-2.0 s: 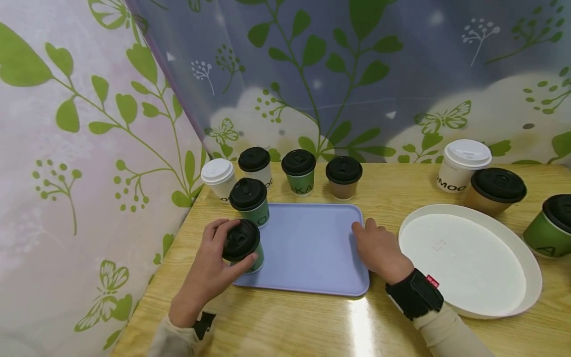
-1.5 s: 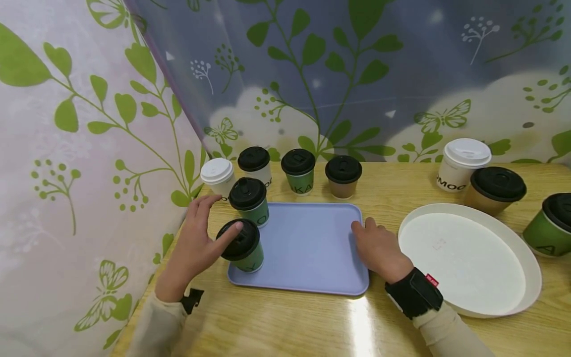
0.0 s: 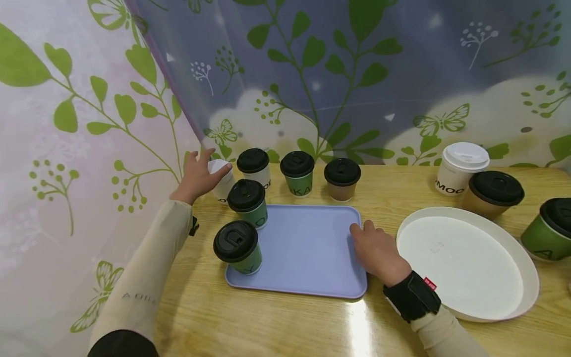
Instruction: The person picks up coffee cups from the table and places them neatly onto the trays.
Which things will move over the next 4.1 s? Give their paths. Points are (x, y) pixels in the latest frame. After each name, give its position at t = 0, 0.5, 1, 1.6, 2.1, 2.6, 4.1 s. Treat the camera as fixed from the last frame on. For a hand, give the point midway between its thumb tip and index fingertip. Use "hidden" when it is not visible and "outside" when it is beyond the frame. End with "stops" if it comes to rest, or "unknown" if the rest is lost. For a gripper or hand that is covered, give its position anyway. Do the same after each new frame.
white cup with white lid: (220, 181) (221, 182) (222, 182) (221, 181) (213, 170) (197, 161) (270, 189)
left hand: (226, 158) (230, 158) (234, 161) (231, 163) (215, 152) (198, 142) (277, 173)

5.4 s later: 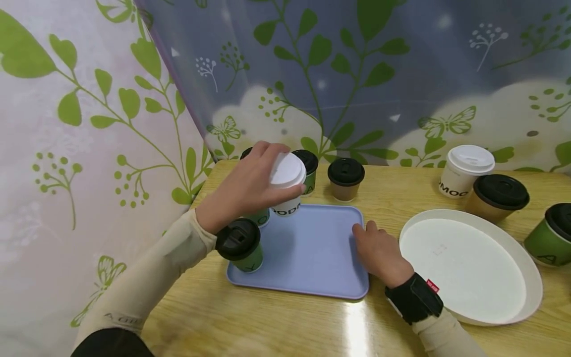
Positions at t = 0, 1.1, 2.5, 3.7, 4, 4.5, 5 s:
white cup with white lid: (286, 184) (292, 185) (295, 191) (292, 201) stops
left hand: (296, 171) (304, 172) (305, 178) (301, 188) stops

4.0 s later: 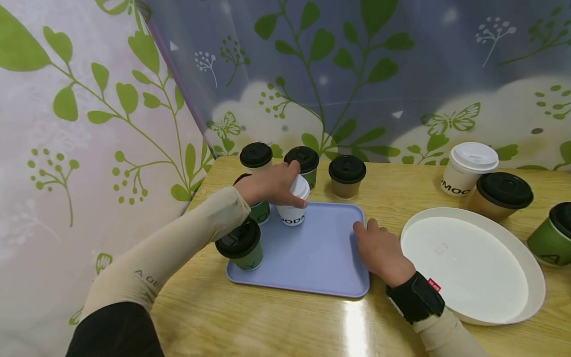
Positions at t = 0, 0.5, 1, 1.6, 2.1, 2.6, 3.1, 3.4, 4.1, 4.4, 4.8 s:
left hand: (302, 187) (303, 186) (304, 187) (299, 169) (271, 153) (267, 152) stops

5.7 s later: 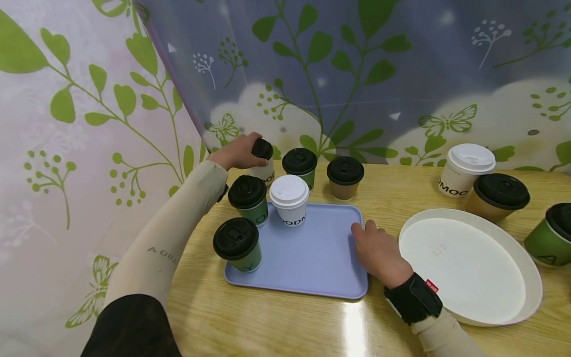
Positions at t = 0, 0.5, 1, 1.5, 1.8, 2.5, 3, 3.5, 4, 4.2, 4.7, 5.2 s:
white cup with black lid: (260, 162) (257, 159) (254, 157) (251, 154) (248, 151) (242, 146) (237, 144) (241, 151) (253, 161) (258, 167) (272, 189) (283, 207)
left hand: (266, 151) (260, 148) (257, 144) (253, 142) (250, 139) (243, 134) (237, 133) (243, 138) (257, 149) (263, 156) (279, 177) (289, 197)

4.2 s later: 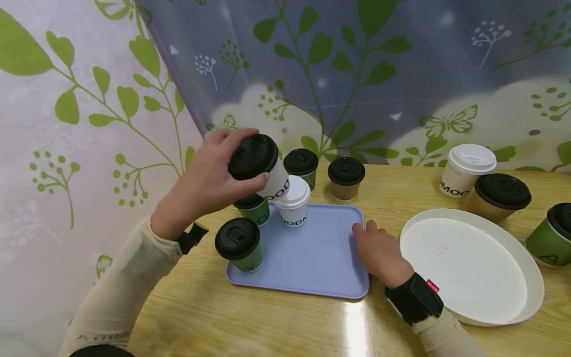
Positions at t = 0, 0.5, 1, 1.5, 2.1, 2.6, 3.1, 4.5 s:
white cup with black lid: (260, 168) (274, 189) (284, 207) (291, 227) (291, 241) (289, 242) stops
left hand: (264, 156) (280, 177) (290, 197) (297, 217) (298, 231) stops

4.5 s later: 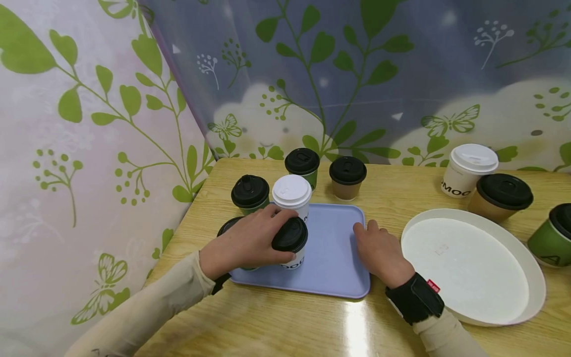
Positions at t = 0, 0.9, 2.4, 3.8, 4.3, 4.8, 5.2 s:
left hand: (296, 232) (285, 161) (310, 161) (309, 153) (307, 152) (310, 151) (312, 150)

